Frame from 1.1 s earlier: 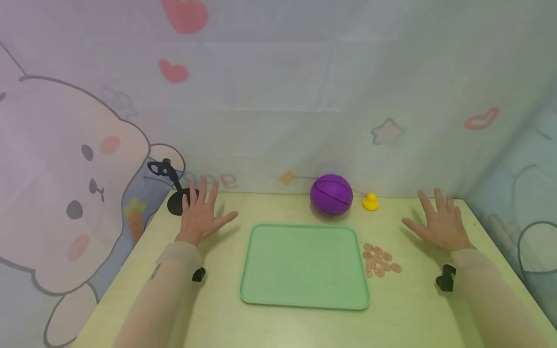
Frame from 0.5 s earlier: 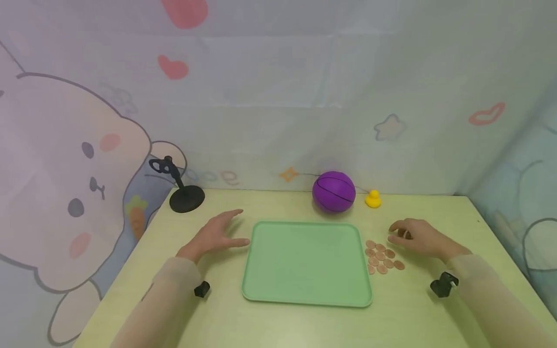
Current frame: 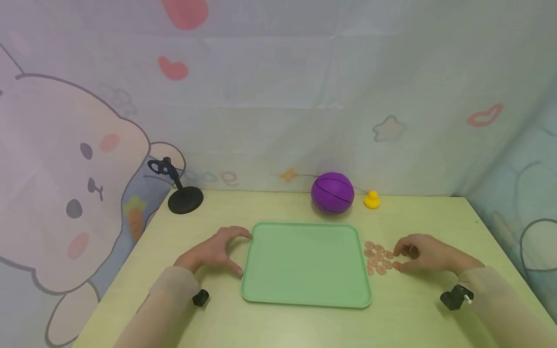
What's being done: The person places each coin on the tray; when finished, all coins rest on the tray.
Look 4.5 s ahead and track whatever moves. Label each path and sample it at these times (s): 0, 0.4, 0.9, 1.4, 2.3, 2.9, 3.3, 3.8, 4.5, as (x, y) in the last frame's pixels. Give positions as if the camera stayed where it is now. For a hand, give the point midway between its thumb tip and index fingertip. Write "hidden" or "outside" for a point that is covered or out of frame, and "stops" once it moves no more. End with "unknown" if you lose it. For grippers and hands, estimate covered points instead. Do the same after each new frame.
copper coin: (397, 266) (398, 265) (398, 265) (397, 265) (398, 265) (393, 261) (381, 256) (358, 253) (317, 241)
right hand: (386, 257) (387, 260) (388, 260) (389, 260) (389, 261) (381, 259) (368, 254) (348, 251) (310, 239)

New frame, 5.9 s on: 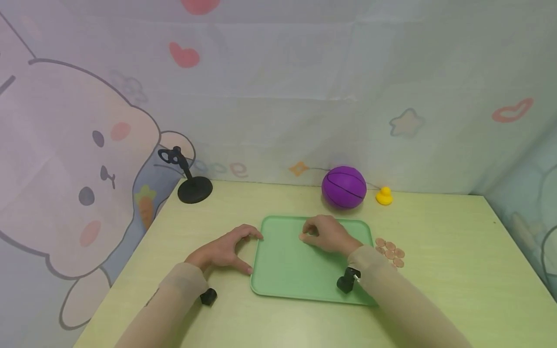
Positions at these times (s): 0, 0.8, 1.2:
right hand: (300, 233) (328, 233) (357, 234)

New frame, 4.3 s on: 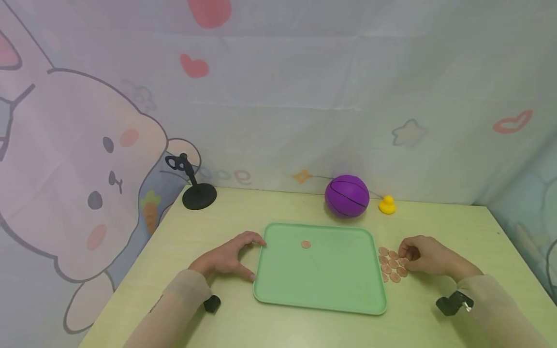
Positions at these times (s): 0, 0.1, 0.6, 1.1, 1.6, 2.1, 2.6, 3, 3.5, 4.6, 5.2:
copper coin: (404, 262) (404, 261) (404, 260) (403, 259) (403, 258) (390, 249) (366, 243) (344, 241) (329, 242) (321, 245) (321, 245)
right hand: (393, 258) (393, 257) (392, 256) (389, 257) (390, 255) (380, 245) (357, 240) (337, 238) (322, 240) (314, 240) (327, 237)

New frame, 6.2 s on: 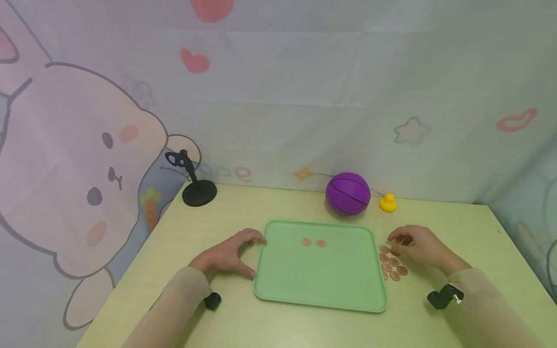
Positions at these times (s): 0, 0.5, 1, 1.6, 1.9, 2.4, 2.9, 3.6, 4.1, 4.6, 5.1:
copper coin: (395, 252) (395, 252) (395, 251) (395, 251) (396, 251) (397, 252) (398, 251) (399, 252) (399, 251) (397, 247) (382, 241)
right hand: (380, 240) (383, 246) (383, 247) (385, 248) (384, 248) (385, 248) (387, 248) (387, 249) (386, 249) (385, 244) (372, 238)

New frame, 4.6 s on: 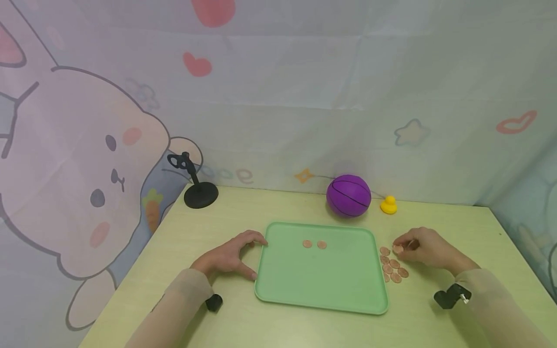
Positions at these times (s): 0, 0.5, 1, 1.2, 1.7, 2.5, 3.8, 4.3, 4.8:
copper coin: (398, 248) (383, 243) (366, 244) (359, 245) (344, 246) (337, 245) stops
right hand: (385, 246) (373, 240) (357, 241) (350, 242) (337, 243) (329, 242) (342, 236) (364, 237) (375, 243)

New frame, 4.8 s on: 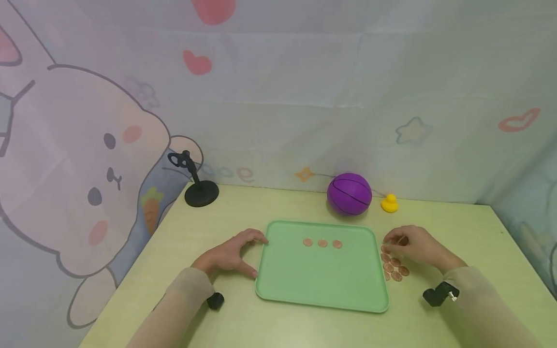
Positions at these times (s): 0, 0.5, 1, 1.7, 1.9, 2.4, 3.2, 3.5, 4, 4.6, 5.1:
copper coin: (386, 249) (386, 249) (385, 249) (387, 249) (387, 249) (388, 248) (391, 246) (392, 247) (394, 246) stops

